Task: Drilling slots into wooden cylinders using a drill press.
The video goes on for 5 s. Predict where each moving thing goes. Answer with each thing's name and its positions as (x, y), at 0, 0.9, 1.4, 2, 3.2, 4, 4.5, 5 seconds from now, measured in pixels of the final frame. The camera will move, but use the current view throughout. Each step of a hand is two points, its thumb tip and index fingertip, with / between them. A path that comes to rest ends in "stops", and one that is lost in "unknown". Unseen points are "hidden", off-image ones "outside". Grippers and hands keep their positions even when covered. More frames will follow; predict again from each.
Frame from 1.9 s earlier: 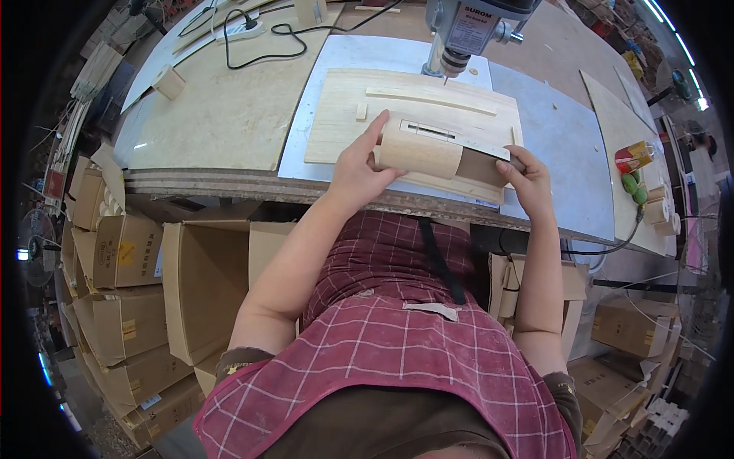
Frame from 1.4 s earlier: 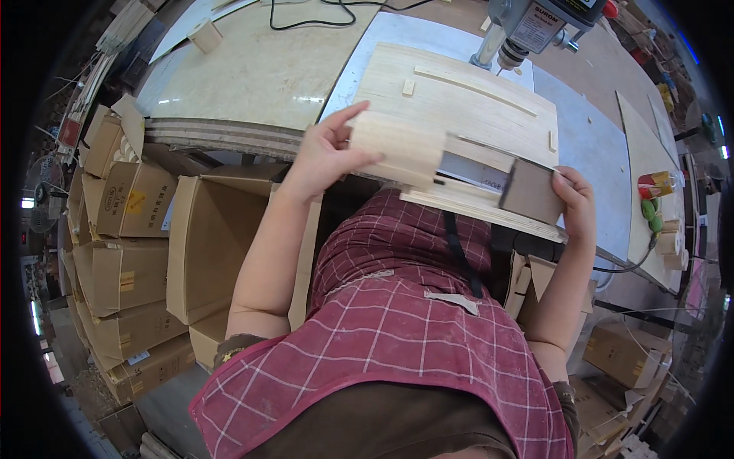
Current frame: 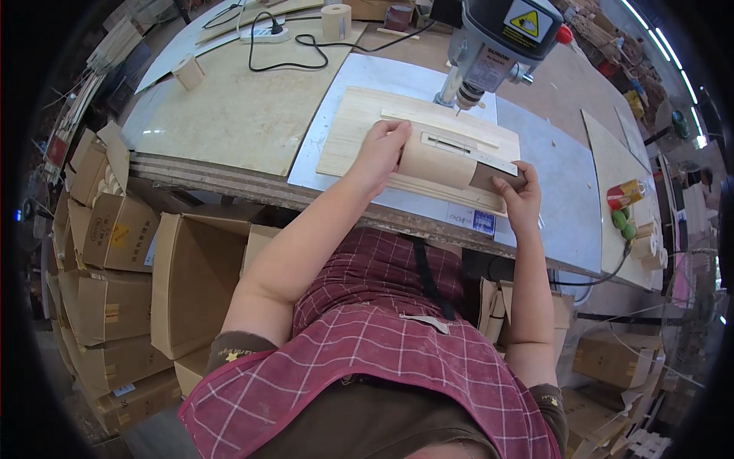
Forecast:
pale wooden cylinder: (439, 157) (437, 128) (442, 128) (436, 128) (456, 133) stops
wooden jig with slotted guide: (487, 176) (484, 149) (485, 149) (481, 148) (499, 154) (494, 151) (491, 150) (500, 154)
drill press feed lever with red knob: (546, 54) (546, 54) (560, 65) (530, 85) (552, 68) (529, 101) (526, 105) (544, 64)
left hand: (406, 122)/(410, 128) (426, 147)/(403, 107) (426, 147)/(408, 109) (421, 146)/(402, 109) (440, 148)/(420, 109) stops
right hand: (494, 179)/(507, 166) (490, 151)/(500, 132) (572, 35)/(568, 39) (553, 95)/(551, 104) (572, 28)/(566, 47) (522, 127)/(519, 130) (509, 133)/(510, 132) (559, 16)/(559, 29)

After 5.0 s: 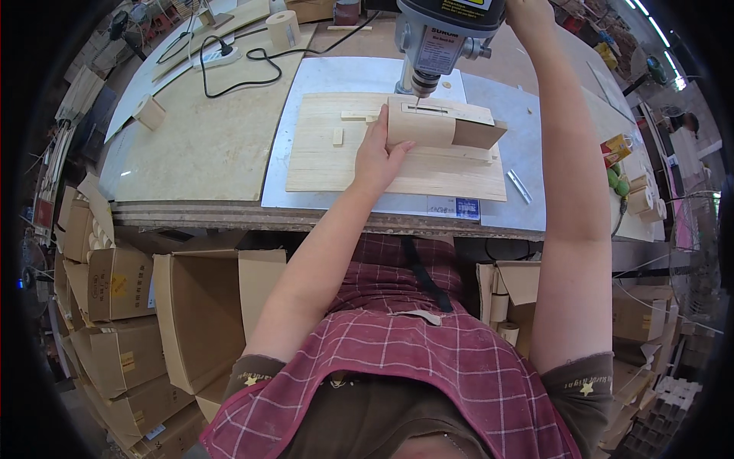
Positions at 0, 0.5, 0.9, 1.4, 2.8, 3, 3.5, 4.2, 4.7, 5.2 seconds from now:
pale wooden cylinder: (421, 123) (417, 129) (350, 186) (265, 216) (253, 348) (263, 348) hidden hidden hidden hidden
tan wooden cylinder: hidden hidden hidden hidden hidden hidden hidden (505, 334) (496, 332) (522, 323)
wooden jig with slotted guide: (469, 134) (463, 138) (455, 199) (419, 204) (474, 154) (475, 155) (470, 167) (470, 161) stops
left hand: (410, 143)/(382, 106) (402, 154)/(378, 112) (334, 200)/(314, 146) (248, 202)/(264, 196) (249, 351)/(250, 350) (256, 348)/(256, 349) (206, 290)/(208, 297) (225, 211)/(227, 209) (164, 253)/(165, 256) (327, 186)/(328, 168)
right hand: outside (467, 135)/(473, 119) (487, 196)/(490, 181) (472, 204)/(474, 187) (516, 140)/(518, 126) (519, 149)/(524, 133) (510, 164)/(514, 144) (501, 347)/(504, 347) (496, 339)/(506, 334) (527, 340)/(534, 320)

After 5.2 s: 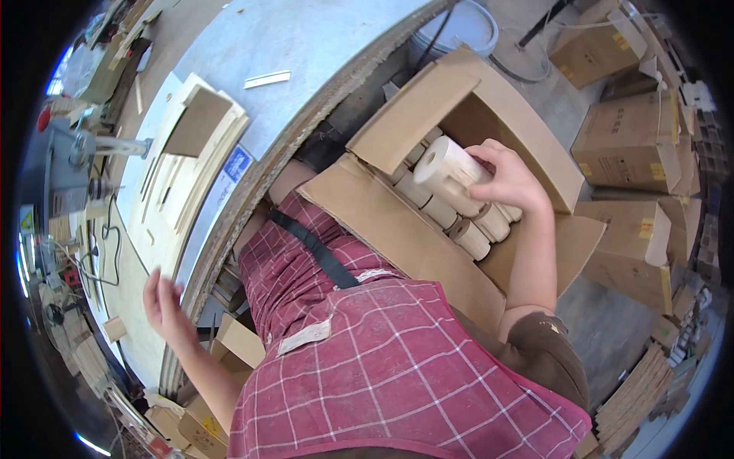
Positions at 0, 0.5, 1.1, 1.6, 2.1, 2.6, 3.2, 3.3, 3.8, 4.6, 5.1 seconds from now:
tan wooden cylinder: (452, 176) (224, 246) (161, 241) (169, 204) (161, 204) (168, 192) (159, 173) (158, 173) (153, 182) (158, 180) (161, 177)
wooden jig with slotted guide: (188, 145) (188, 145) (188, 163) (237, 111) (226, 121) (212, 129) (208, 105) (208, 103) (205, 104) (185, 132) (190, 130)
drill press feed lever with red knob: (55, 126) (55, 126) (55, 126) (55, 126) (55, 126) (55, 126) (55, 126) (55, 126) (64, 122) (80, 115) (101, 131)
left hand: (162, 283)/(156, 269) (235, 281)/(194, 247) (150, 262)/(142, 252) (152, 219)/(149, 209) (160, 220)/(142, 209) (174, 212)/(148, 206) (170, 188)/(142, 197) (172, 188)/(144, 196) (169, 189)/(140, 198) (171, 194)/(144, 202) (173, 193)/(144, 200)
right hand: (474, 190)/(467, 157) (247, 249)/(197, 213) (175, 157)/(154, 133) (242, 98)/(234, 71) (231, 107)/(223, 82) (206, 126)/(191, 103) (198, 114)/(195, 84) (198, 117)/(193, 85) (194, 98)/(177, 73) unknown

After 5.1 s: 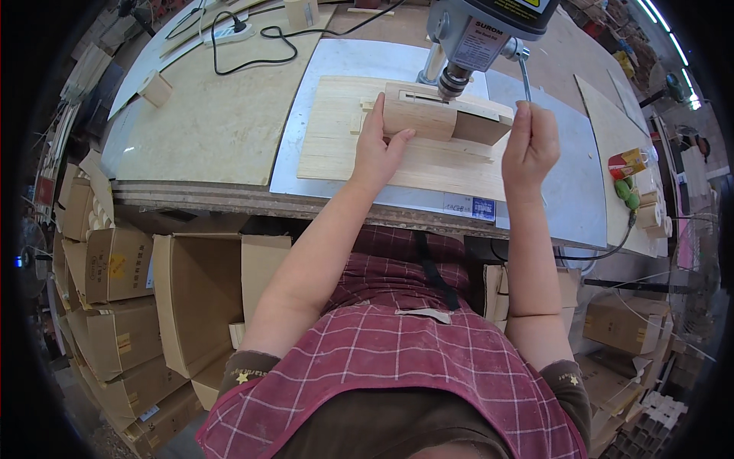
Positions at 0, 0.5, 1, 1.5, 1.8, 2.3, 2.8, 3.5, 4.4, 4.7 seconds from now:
tan wooden cylinder: (420, 112) (424, 116) (430, 114) (443, 119) (442, 118) (440, 117) (441, 117) (399, 119) (369, 138) (370, 137)
wooden jig with slotted guide: (471, 130) (476, 132) (480, 131) (491, 134) (490, 134) (478, 130) (492, 135) (458, 139) (459, 155) (456, 153)
drill press feed lever with red knob: (525, 78) (526, 88) (549, 30) (543, 52) (532, 73) (514, 81) (540, 34) (543, 24) stops
left hand: (407, 133)/(380, 94) (419, 134)/(388, 93) (415, 133)/(390, 94) (427, 135)/(403, 97) (426, 137)/(404, 99) (426, 135)/(403, 98) (426, 137)/(404, 100) (386, 135)/(374, 98) (355, 114)/(341, 114) (359, 113)/(347, 113)
right hand: (521, 107)/(517, 109) (515, 116)/(513, 111) (555, 5)/outside (559, 28)/(561, 46) (535, 91)/(532, 102) (497, 113)/(500, 110) outside (464, 138)/(473, 116) (493, 157)/(496, 142) (492, 154)/(495, 139)

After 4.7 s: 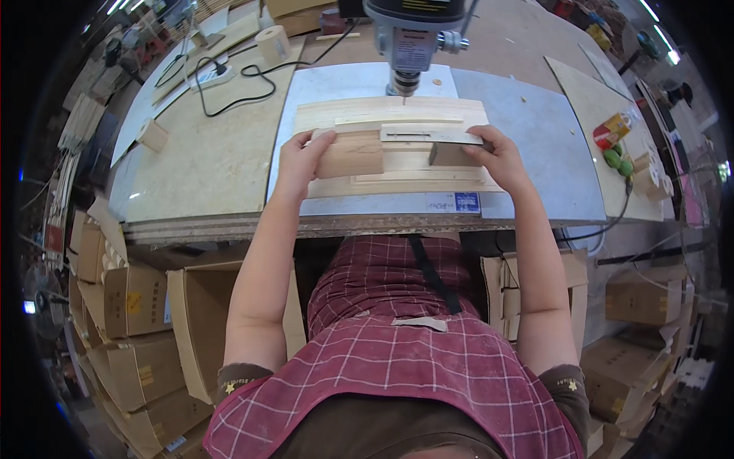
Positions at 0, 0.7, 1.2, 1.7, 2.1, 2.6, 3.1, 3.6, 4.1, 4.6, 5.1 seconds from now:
tan wooden cylinder: (349, 154) (346, 149) (359, 151) (356, 145) (369, 151) (406, 121) (395, 124) (391, 125) stops
wooden jig with slotted guide: (434, 155) (435, 158) (427, 152) (413, 148) (423, 154) (460, 128) (451, 131) (441, 130) stops
drill press feed lever with red knob: (469, 20) (469, 20) (469, 20) (469, 20) (469, 20) (469, 20) (469, 20) (469, 20) (472, 45) (469, 70) (470, 51)
left hand: (334, 133)/(326, 136) (329, 127)/(323, 132) (340, 127)/(331, 127) (344, 121)/(340, 123) (363, 170)/(339, 137) (408, 141)/(367, 107) (398, 148)/(355, 111) (391, 148)/(354, 116) (387, 146)/(353, 118) stops
right hand: (468, 149)/(469, 135) (468, 155)/(465, 142) (448, 149)/(449, 132) (426, 148)/(429, 128) (436, 159)/(455, 150) (465, 130)/(479, 115) (456, 130)/(466, 111) outside (481, 30)/(489, 29) (464, 102)/(465, 102) (482, 54)/(494, 68)

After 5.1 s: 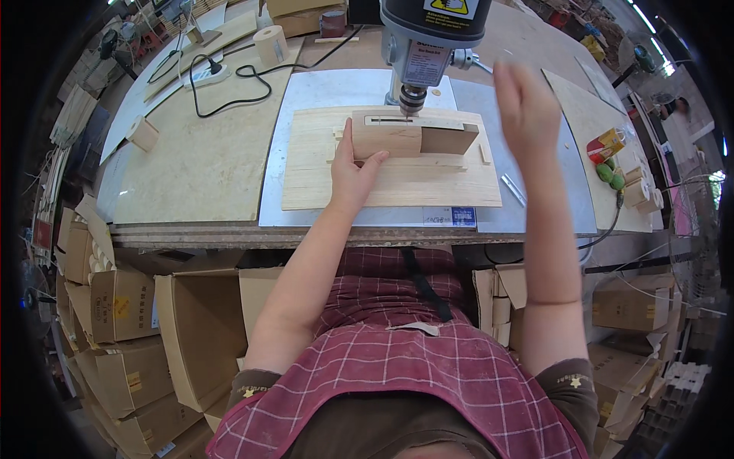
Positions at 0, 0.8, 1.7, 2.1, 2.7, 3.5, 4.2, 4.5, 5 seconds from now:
tan wooden cylinder: (387, 135) (413, 134) (411, 135) (411, 134) (396, 198) (330, 230) (360, 234) (388, 225) (396, 205)
wooden jig with slotted guide: (438, 141) (462, 143) (459, 143) (460, 143) (458, 207) (448, 236) (454, 238) (459, 229) (458, 208)
drill press feed lever with red knob: (484, 67) (486, 74) (491, 47) (485, 28) (483, 40) stops
left hand: (384, 155)/(351, 123) (401, 152)/(375, 118) (398, 153)/(372, 120) (399, 158)/(372, 120) (368, 228)/(353, 158) (296, 205)/(289, 187) (334, 205)/(325, 192) (330, 191)/(353, 184) (355, 174)/(356, 165)
right hand: (495, 71)/(504, 84) (488, 91)/(493, 106) (500, 10)/(503, 10) outside/(490, 13) (472, 200)/(472, 184) (502, 239)/(504, 224) (501, 241)/(503, 226) (484, 230)/(487, 215) (471, 206)/(478, 193)

